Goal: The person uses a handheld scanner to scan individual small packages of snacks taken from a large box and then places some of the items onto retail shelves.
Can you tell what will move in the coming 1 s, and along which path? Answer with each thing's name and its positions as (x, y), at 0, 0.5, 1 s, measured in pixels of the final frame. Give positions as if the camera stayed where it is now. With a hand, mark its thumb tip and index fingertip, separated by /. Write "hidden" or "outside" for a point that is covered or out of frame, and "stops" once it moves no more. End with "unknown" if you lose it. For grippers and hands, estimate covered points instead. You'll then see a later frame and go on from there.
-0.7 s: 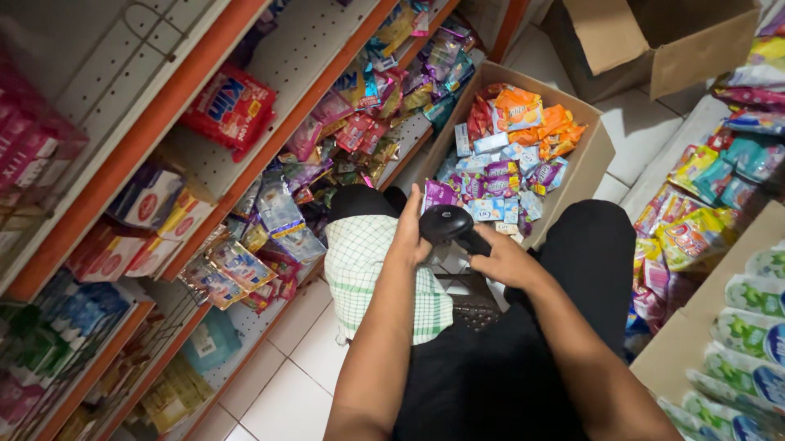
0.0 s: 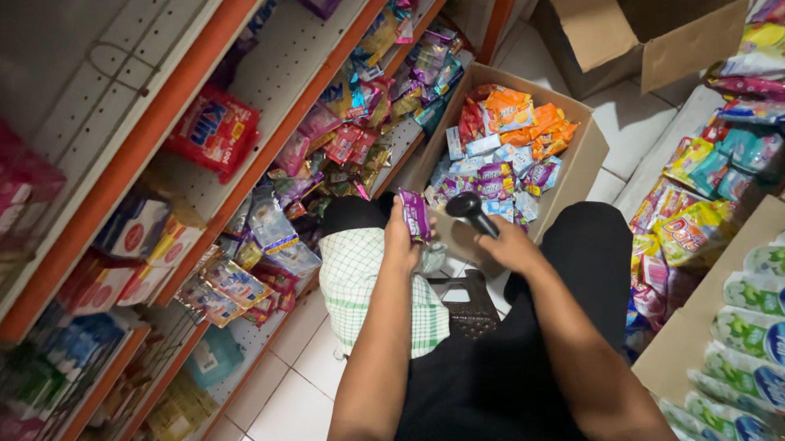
black handheld barcode scanner: (469, 211) (511, 203) (500, 195)
left hand: (396, 200)/(419, 202) (406, 201)/(419, 197) (418, 202)/(418, 195)
right hand: (478, 240)/(483, 228) (497, 217)/(516, 215) (478, 214)/(500, 199)

